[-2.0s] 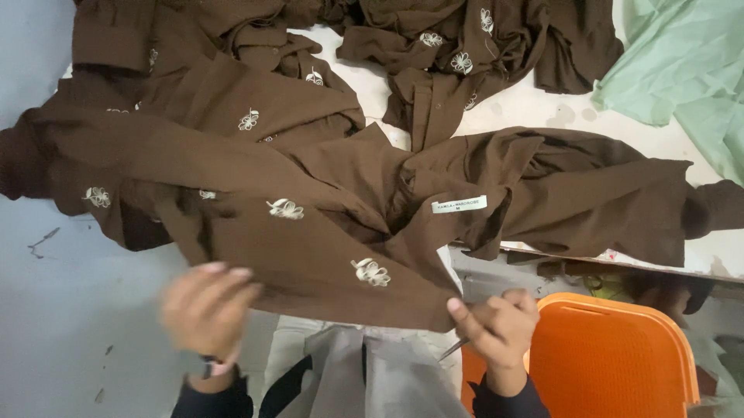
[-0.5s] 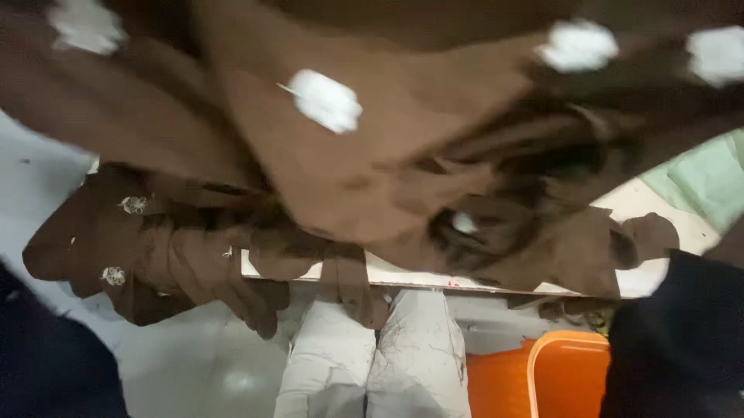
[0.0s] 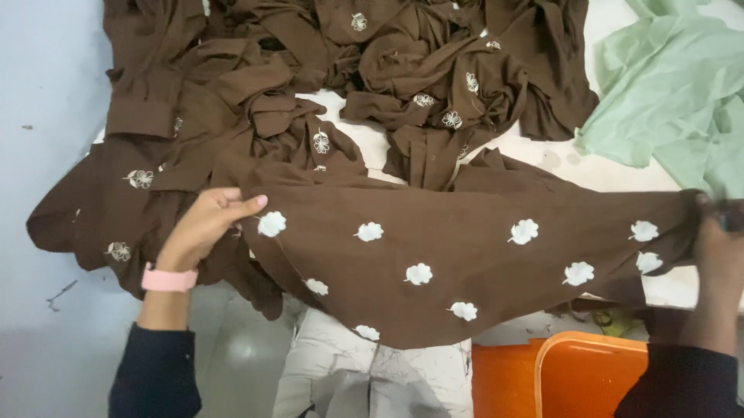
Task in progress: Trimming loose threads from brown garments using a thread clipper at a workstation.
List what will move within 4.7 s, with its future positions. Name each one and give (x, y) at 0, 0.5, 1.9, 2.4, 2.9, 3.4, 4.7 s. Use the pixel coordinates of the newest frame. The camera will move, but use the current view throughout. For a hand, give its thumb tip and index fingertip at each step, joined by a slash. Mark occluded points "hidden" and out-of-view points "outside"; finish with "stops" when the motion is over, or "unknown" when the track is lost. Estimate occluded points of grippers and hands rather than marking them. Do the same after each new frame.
teal and black thread clipper: (727, 218) (639, 268) (389, 297) (399, 298) (402, 289) (410, 301) (356, 300)
left hand: (268, 201)/(236, 216) (259, 222)/(264, 208) (351, 291)/(344, 288) (345, 283)/(342, 289) (324, 273)/(319, 269) (292, 262)/(290, 261) (298, 263)/(300, 266)
right hand: (703, 197)/(719, 205) (627, 239)/(631, 225) (376, 295)/(379, 290) (384, 298)/(387, 290) (387, 287)/(391, 277) (384, 288)/(380, 290) (347, 298)/(353, 292)

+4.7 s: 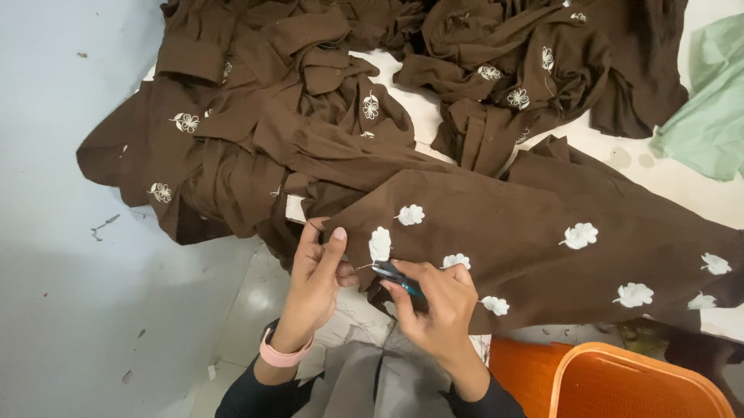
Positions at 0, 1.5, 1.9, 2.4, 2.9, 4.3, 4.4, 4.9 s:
brown shirt with white embroidered flowers: (523, 244) (578, 174) (528, 178) (532, 177) (527, 180) stops
teal and black thread clipper: (398, 279) outside (604, 234) (512, 231) (505, 297) (454, 316) (466, 320) (525, 321)
left hand: (341, 232)/(340, 234) (376, 67)/(368, 58) (382, 110)/(367, 80) (383, 124)/(392, 123) (430, 281)/(421, 285) (431, 306)/(440, 273) (423, 299)/(425, 268) (411, 255)/(413, 239)
right hand: (388, 276)/(395, 271) outside (586, 205)/(592, 191) (493, 224)/(497, 212) (482, 276)/(483, 272) (440, 304)/(455, 319) (444, 306)/(460, 313) (503, 308)/(519, 299)

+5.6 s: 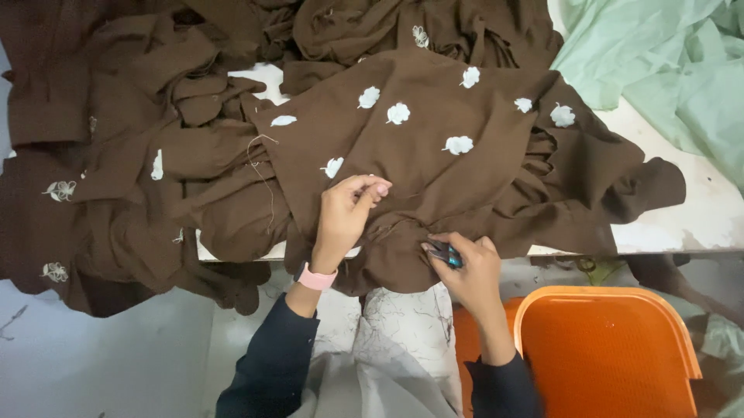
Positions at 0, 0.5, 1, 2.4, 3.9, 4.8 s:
brown shirt with white embroidered flowers: (424, 168) (419, 166) (420, 185) (400, 204) (423, 188) (408, 188)
teal and black thread clipper: (445, 254) (439, 258) hidden (411, 277) (390, 268) (362, 255)
left hand: (382, 186)/(390, 184) (259, 191)/(267, 197) (368, 240)/(366, 204) (267, 238)/(247, 224) (361, 227)/(340, 214) (325, 237)/(338, 248)
right hand: (426, 252)/(433, 244) (433, 255)/(434, 250) (300, 313)/(310, 319) (384, 268)/(392, 239) (380, 256)/(378, 251) (365, 260)/(371, 249)

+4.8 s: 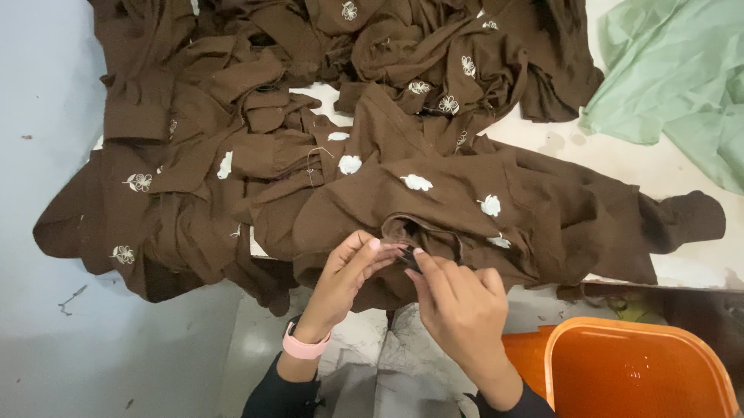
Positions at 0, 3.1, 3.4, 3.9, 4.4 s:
brown shirt with white embroidered flowers: (453, 203) (398, 92) (389, 94) (455, 70) (396, 61)
teal and black thread clipper: (412, 260) hidden (542, 177) (625, 182) (733, 189)
left hand: (375, 242)/(385, 253) (190, 104)/(157, 93) (345, 208)/(329, 159) outside (91, 33)/(102, 26)

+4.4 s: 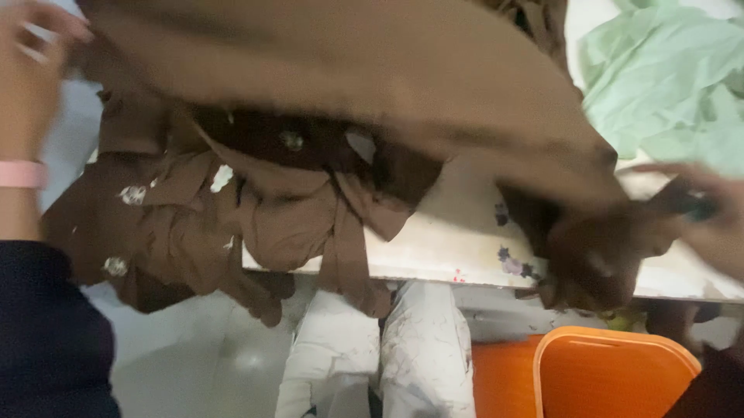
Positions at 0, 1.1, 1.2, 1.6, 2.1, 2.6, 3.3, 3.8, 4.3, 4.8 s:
brown shirt with white embroidered flowers: (384, 81) (412, 152) (408, 155) (397, 166) (387, 170) (388, 173) (393, 179) (389, 179) stops
teal and black thread clipper: (695, 203) (420, 271) (419, 295) (389, 294) (375, 306) (379, 311) (403, 324) (361, 315) (352, 313) (362, 315)
left hand: (91, 52)/(101, 46) (336, 257)/(331, 256) (332, 267)/(334, 268) (331, 286)/(334, 293) (338, 300)/(340, 305) (339, 303)/(343, 308) (330, 298)/(298, 323) (322, 307)/(309, 297) (328, 312)/(305, 314) (330, 311)/(291, 328)
right hand: (620, 234)/(607, 186) (404, 269)/(402, 261) (400, 293)/(400, 288) (372, 302)/(375, 285) (357, 310)/(360, 302) (360, 315)/(363, 309) (377, 327)/(380, 302) (333, 322)/(335, 300) (339, 316)/(346, 310) (343, 312)/(345, 312)

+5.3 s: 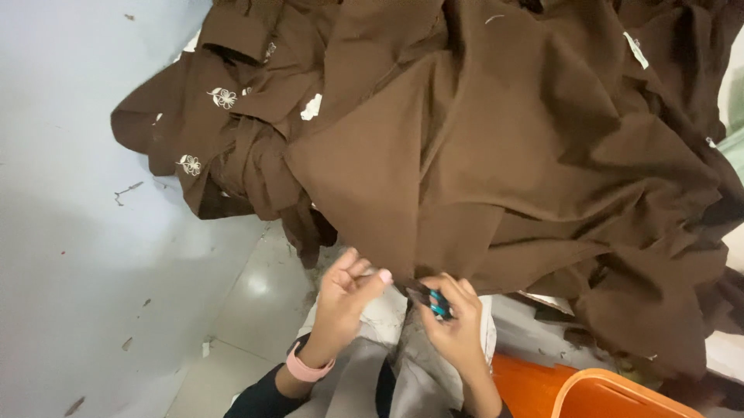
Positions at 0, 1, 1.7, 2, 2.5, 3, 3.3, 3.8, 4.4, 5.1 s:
brown shirt with white embroidered flowers: (506, 163) (505, 161) (509, 162) (507, 164) (510, 168) (510, 169) (514, 166) (514, 165) (518, 164) (440, 130)
teal and black thread clipper: (434, 301) (422, 289) (439, 306) (437, 307) (404, 256) (373, 243) (406, 228) (387, 224) (353, 220) (461, 266)
left hand: (386, 274)/(364, 255) (389, 278)/(357, 285) (375, 250)/(358, 247) (335, 206)/(327, 193) (357, 255)/(357, 272) (357, 256)/(356, 269) (344, 249)/(362, 227) (311, 233)/(312, 236) (316, 242)/(304, 222) (115, 2)/outside
right hand: (420, 297)/(421, 292) (402, 282)/(404, 278) (421, 301)/(421, 298) (430, 313)/(425, 301) (401, 260)/(404, 249) (379, 238)/(377, 237) (391, 233)/(396, 222) (375, 230)/(376, 217) (351, 219)/(350, 213) (440, 267)/(454, 245)

